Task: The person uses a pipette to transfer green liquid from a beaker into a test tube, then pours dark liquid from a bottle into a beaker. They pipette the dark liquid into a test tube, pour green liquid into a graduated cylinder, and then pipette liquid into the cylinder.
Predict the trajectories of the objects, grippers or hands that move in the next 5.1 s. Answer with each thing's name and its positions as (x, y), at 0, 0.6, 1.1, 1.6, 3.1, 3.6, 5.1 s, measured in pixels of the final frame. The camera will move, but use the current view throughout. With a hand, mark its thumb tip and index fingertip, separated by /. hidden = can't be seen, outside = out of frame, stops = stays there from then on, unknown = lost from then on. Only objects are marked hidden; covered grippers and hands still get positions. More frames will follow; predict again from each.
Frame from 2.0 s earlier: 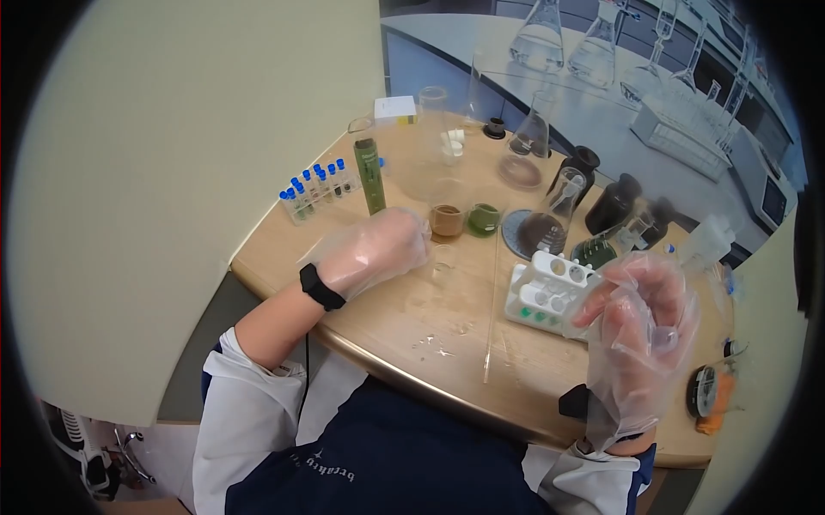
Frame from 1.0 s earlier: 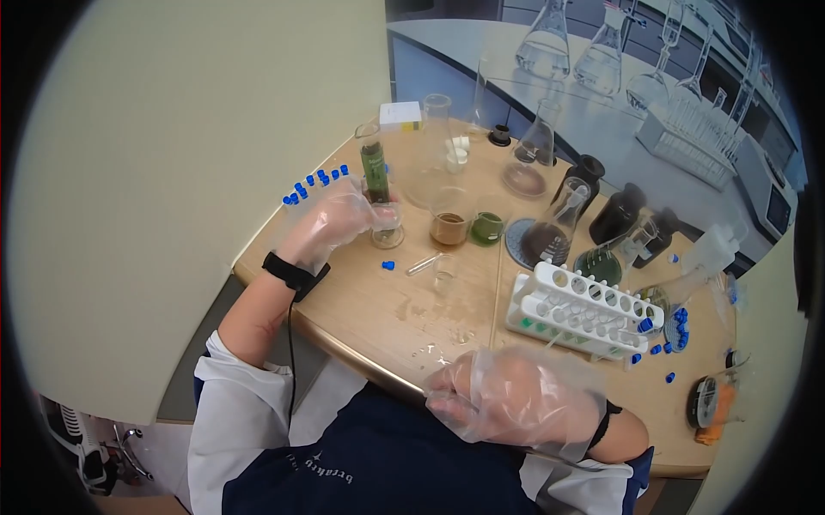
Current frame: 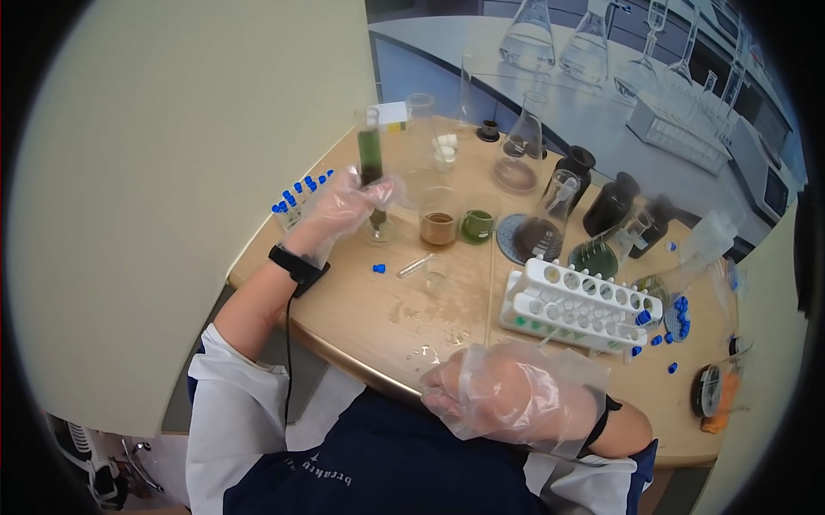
glass graduated cylinder: (373, 176) (374, 137) (369, 137) (347, 129) (353, 107) (352, 100) (374, 172)
clear plastic pipette: (541, 341) (545, 341) (543, 341) (544, 342) (547, 341) (545, 342) (560, 349)
left hand: (387, 185)/(384, 183) (393, 146)/(371, 145) (372, 147)/(363, 144) (357, 137)/(350, 136) (339, 124)/(336, 119) (339, 116)/(333, 111) (396, 172)/(388, 167)
right hand: (441, 404)/(445, 402) (447, 404)/(456, 404) (449, 409)/(442, 398) (450, 409)/(446, 399) (458, 409)/(456, 404) (457, 400)/(455, 402) (447, 417)/(455, 423)

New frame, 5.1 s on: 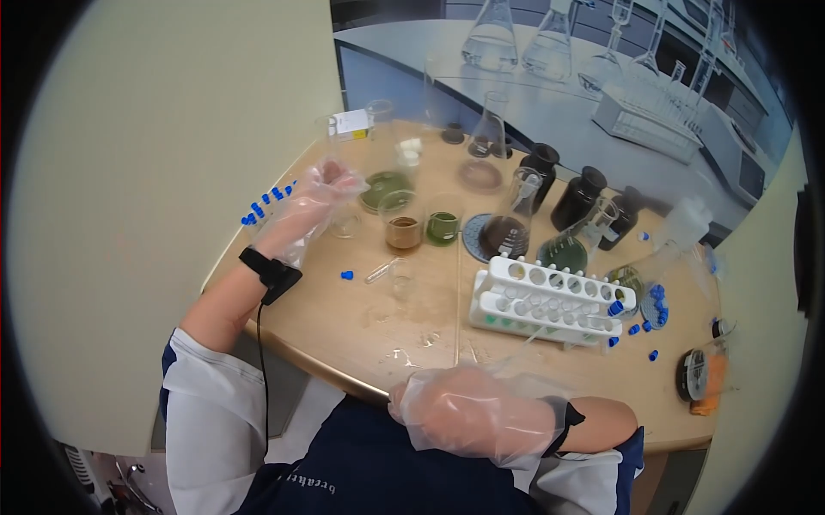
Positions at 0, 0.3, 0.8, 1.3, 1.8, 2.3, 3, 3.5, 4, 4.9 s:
small glass beaker for green liquid: (443, 223) (443, 223) (443, 223) (445, 223) (449, 147) (411, 93) (414, 95) (410, 89) (404, 84) (403, 77)
clear plastic pipette: (526, 344) (521, 352) (526, 352) (543, 348) (545, 353) (543, 348) (538, 347) (537, 347) (532, 347) (526, 349)
left hand: (357, 179)/(351, 174) (348, 189)/(338, 178) (451, 222)/(447, 189) (449, 228)/(454, 201) (446, 143)/(451, 113) (393, 84)/(400, 63) (395, 100)/(393, 73) (392, 95)/(393, 66) (392, 95)/(379, 71) (396, 91)/(377, 66)
right hand: (416, 417)/(427, 423) (416, 430)/(427, 423) (431, 420)/(429, 407) (435, 417)/(431, 403) (444, 412)/(438, 401) (441, 405)/(441, 397) (444, 404)/(443, 400) (437, 400)/(436, 394) stops

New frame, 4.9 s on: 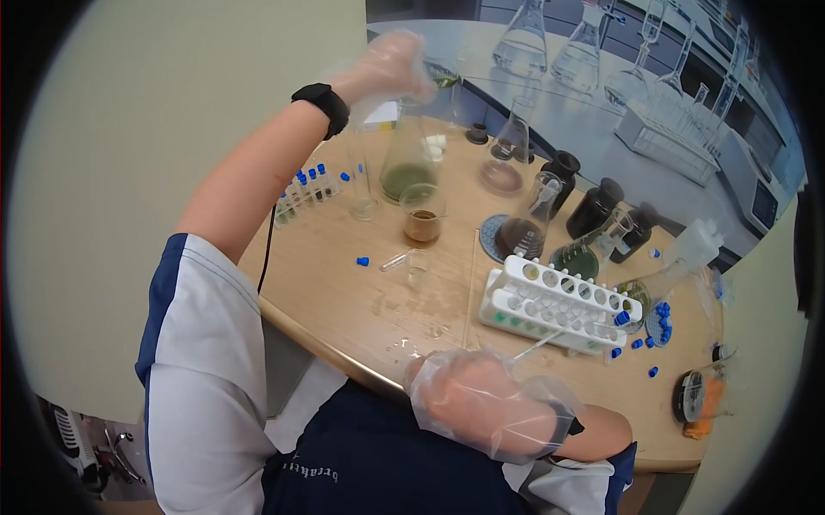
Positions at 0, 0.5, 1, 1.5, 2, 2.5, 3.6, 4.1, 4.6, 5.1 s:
small glass beaker for green liquid: (434, 73) (433, 66) (429, 61) (429, 62) (433, 67) (459, 110) hidden hidden hidden hidden
glass beaker with brown liquid: (421, 216) (421, 216) (421, 216) (421, 216) (421, 216) (421, 216) (421, 216) (439, 216) (452, 202) (455, 200)
left hand: (428, 85)/(411, 60) (430, 80)/(407, 57) (428, 74)/(406, 54) (430, 73)/(408, 52) (430, 78)/(410, 56) (457, 115)/(461, 87) (450, 188)/(444, 168) (434, 211)/(443, 188) (446, 201)/(464, 174) (441, 197)/(464, 165)
right hand: (439, 392)/(438, 382) (438, 394)/(438, 383) (437, 391)/(438, 382) (437, 390)/(437, 381) (436, 391)/(439, 384) (417, 416)/(429, 410) (429, 409)/(429, 399) (435, 402)/(427, 389) (440, 404)/(432, 392) (431, 417)/(433, 406)

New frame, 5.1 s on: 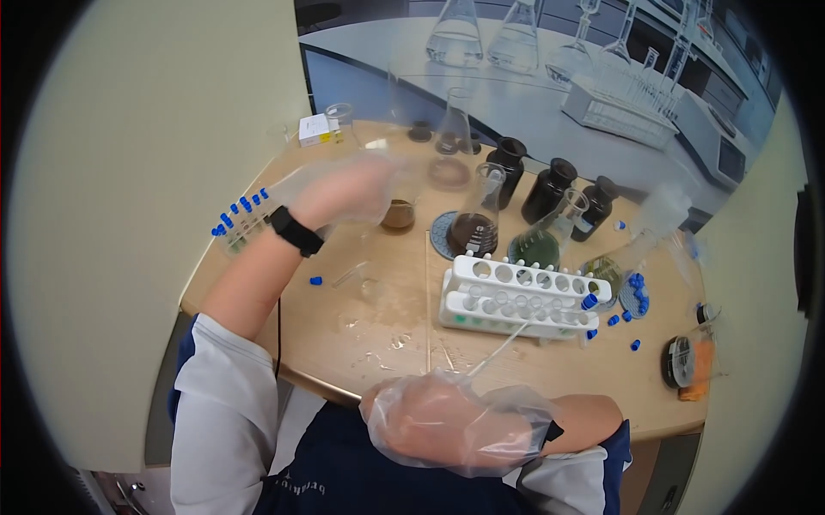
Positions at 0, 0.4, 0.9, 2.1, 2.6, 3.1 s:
glass beaker with brown liquid: (397, 206) (404, 209) (408, 207) (466, 244) (503, 255) (575, 231)
left hand: (381, 205)/(402, 169) (401, 212)/(406, 179) (393, 200)/(413, 159) (427, 265)/(517, 188) (457, 283)/(581, 204) (437, 201)/(470, 122)
right hand: (401, 431)/(401, 420) (397, 407)/(397, 397) (412, 418)/(399, 400) (487, 322)/(494, 213) (497, 344)/(493, 224) (550, 309)/(565, 205)

